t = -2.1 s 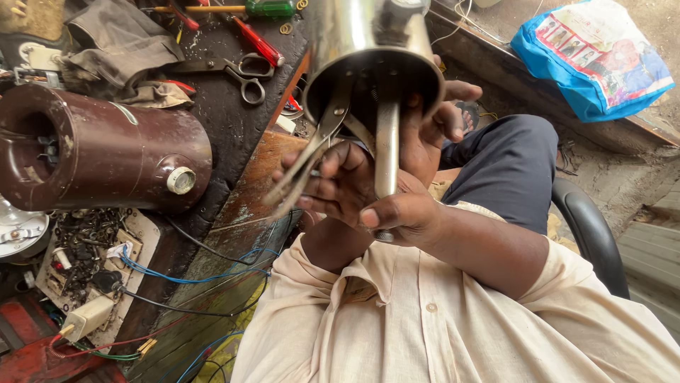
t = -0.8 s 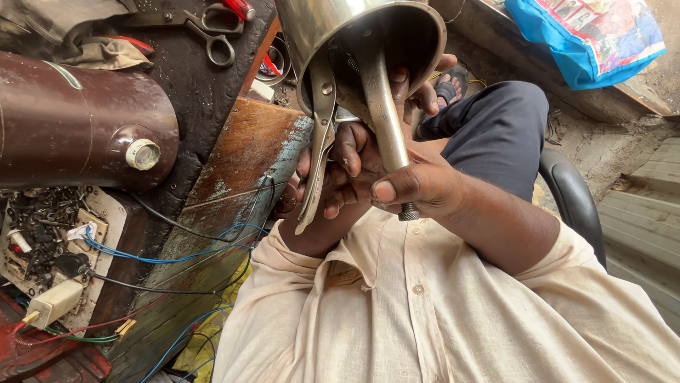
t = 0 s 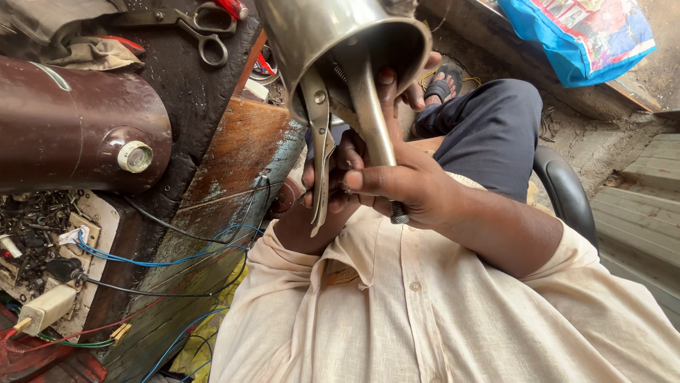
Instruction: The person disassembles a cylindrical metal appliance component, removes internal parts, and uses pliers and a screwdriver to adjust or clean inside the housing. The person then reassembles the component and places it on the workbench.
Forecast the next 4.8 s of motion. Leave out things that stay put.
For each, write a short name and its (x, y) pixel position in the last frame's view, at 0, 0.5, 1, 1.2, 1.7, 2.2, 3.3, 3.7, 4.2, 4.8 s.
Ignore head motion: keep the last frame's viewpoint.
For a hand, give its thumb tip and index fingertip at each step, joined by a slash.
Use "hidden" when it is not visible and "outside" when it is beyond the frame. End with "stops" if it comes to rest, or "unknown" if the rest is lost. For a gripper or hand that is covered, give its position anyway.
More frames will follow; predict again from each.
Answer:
steel mixer jar with black base: (345, 43) (335, 35) outside outside outside (440, 7) outside outside (451, 36) (437, 18)
steel locking pliers: (348, 130) (362, 205) (404, 113) hidden hidden hidden hidden hidden hidden hidden
left hand: (318, 185)/(296, 170) (371, 85)/(372, 60) (366, 92)/(382, 32) (428, 164)/(398, 41) (414, 147)/(398, 93) (418, 102)/(416, 48) (401, 98)/(398, 66) (415, 100)/(416, 74) (434, 129)/(445, 93) (432, 137)/(432, 100)
right hand: (356, 183)/(353, 174) (370, 222)/(361, 208) (405, 124)/(395, 121) (398, 123)/(394, 101) (353, 101)/(345, 76) (363, 152)/(358, 128) (376, 141)/(367, 125) (421, 134)/(414, 96) (466, 212)/outside (442, 179)/outside

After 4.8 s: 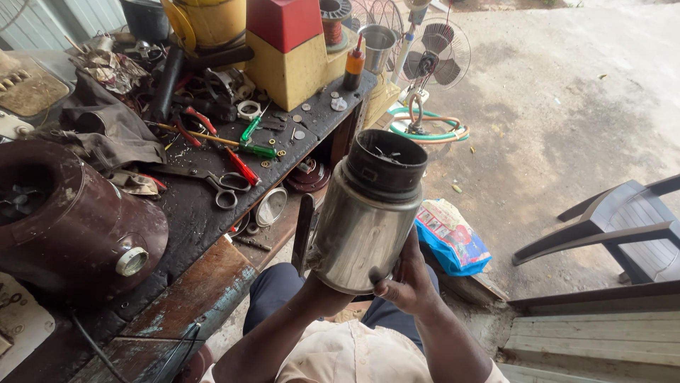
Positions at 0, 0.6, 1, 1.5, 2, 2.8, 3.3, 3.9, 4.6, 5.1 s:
steel mixer jar with black base: (369, 215) (352, 210) (343, 207) (349, 204) (349, 204) (348, 204) (351, 204) (346, 204) (346, 209) (341, 208)
left hand: (373, 287)/(370, 263) (357, 275)/(362, 257) (350, 278)/(355, 265) stops
right hand: (381, 292)/(398, 209) (389, 271)/(378, 270) (335, 304)/(330, 302) (335, 301)/(332, 298) (335, 299)/(334, 296) (337, 301)/(336, 298) (337, 300)/(335, 295) (339, 301)/(336, 298) (335, 304)/(335, 297) (339, 305)/(343, 290)

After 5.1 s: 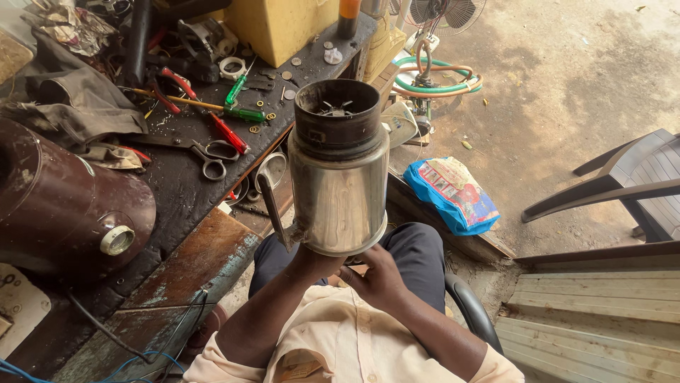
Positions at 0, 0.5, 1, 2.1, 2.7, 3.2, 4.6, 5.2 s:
steel mixer jar with black base: (338, 170) (342, 172) (323, 176) (310, 172) (324, 182) (321, 178) (384, 169) (335, 189)
left hand: (353, 240)/(356, 229) (352, 243)/(354, 233) (341, 244)/(346, 230) (338, 245)/(343, 234) (350, 246)/(355, 225) (345, 244)/(350, 227) (375, 229)/(333, 177) (344, 238)/(337, 215)
right hand: (337, 271)/(340, 256) (336, 270)/(335, 264) (334, 272)/(347, 233) (330, 270)/(331, 257) (332, 271)/(329, 267) (330, 268)/(330, 261) (345, 263)/(348, 247) (381, 240)/(377, 214)

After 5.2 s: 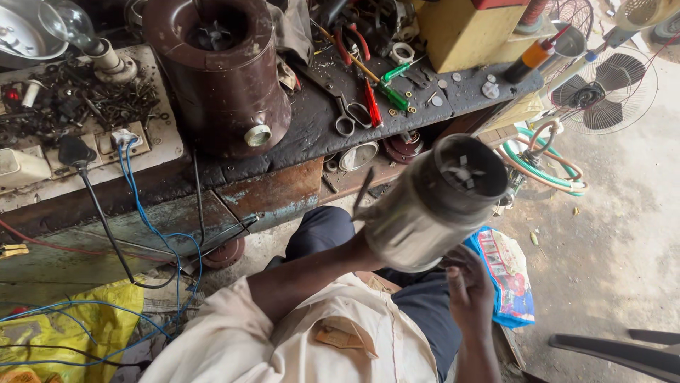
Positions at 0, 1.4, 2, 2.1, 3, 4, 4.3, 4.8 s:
steel mixer jar with black base: (433, 204) (276, 275) (277, 245) (282, 243) (312, 237) (334, 248) (334, 254) (360, 271)
grey-brown cloth rag: (294, 32) (267, 15) (494, 100) (504, 118) (390, 213) (397, 242) (404, 247) (438, 267)
left hand: (413, 248)/(422, 226) (250, 314)/(242, 297) (273, 249)/(267, 219) (268, 254)/(264, 222) (293, 258)/(289, 234) (332, 278)/(339, 244) (332, 274)/(338, 246) (344, 272)/(344, 259)
right hand: (450, 269)/(456, 247) (285, 10)/(281, 19) (479, 51)/(452, 55) (490, 98)/(466, 98) (368, 201)/(345, 195) (375, 257)/(359, 236) (382, 269)/(367, 246) (426, 292)/(411, 267)

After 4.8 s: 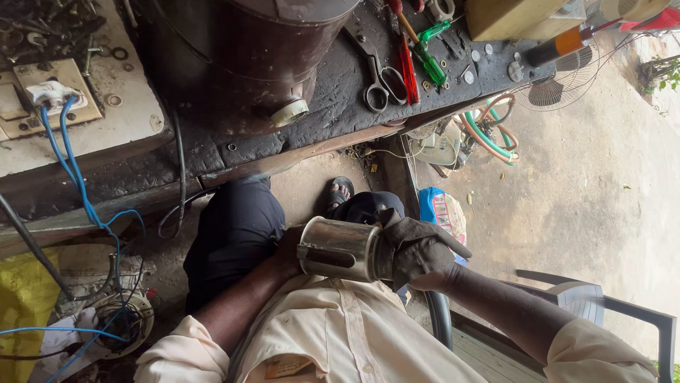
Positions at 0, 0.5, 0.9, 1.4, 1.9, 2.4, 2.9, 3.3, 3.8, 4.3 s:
steel mixer jar with black base: (345, 251) (339, 231) (335, 230) (329, 236) (334, 239) (327, 237) (326, 239) (329, 240) (323, 230) (328, 233)
grey-brown cloth rag: (420, 250) (410, 216) (580, 113) hidden hidden hidden hidden hidden hidden hidden
left hand: (330, 253)/(328, 236) (319, 232)/(327, 221) (323, 233)/(323, 219) (321, 228)/(321, 215) (345, 242)/(352, 229) (300, 214)/(312, 213) (298, 214)/(311, 214) (297, 214)/(311, 215) (300, 210)/(310, 208) (311, 210)/(316, 204)
right hand: (410, 278)/(399, 251) (387, 235)/(393, 214) (457, 136)/(485, 113) (390, 56)/(386, 30) (379, 261)/(374, 238) (375, 260)/(378, 236) (373, 258)/(381, 243) (380, 263)/(387, 248) (372, 240)/(379, 249) (389, 263)/(387, 251)

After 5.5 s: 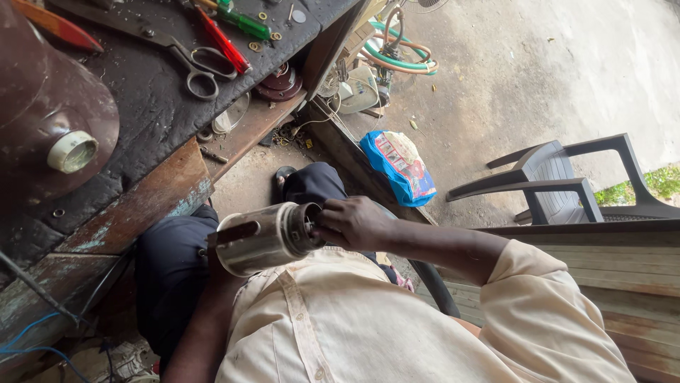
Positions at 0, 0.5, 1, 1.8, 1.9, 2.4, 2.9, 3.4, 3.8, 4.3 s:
steel mixer jar with black base: (268, 238) (275, 248) (276, 252) (278, 249) (278, 246) (275, 242) (280, 254) (278, 253) (251, 251) (265, 258)
steel locking pliers: hidden hidden (214, 267) (213, 267) (205, 264) (203, 259) (215, 265) (208, 273) (141, 279) hidden
left hand: (261, 238)/(257, 218) (272, 250)/(265, 222) (278, 263)/(267, 229) (275, 259)/(263, 236) (270, 252)/(254, 234) (264, 249)/(256, 234) (279, 268)/(268, 241) (269, 265)/(261, 243) (226, 258)/(208, 244) (252, 284)/(249, 254)
right hand: (319, 232)/(322, 223) (323, 236)/(319, 232) (332, 237)/(321, 232) (327, 242)/(331, 231) (321, 232)/(331, 231) (334, 242)/(320, 233) (332, 250)/(317, 243) (329, 244)/(327, 234) (296, 220)/(304, 237) (338, 240)/(315, 237)

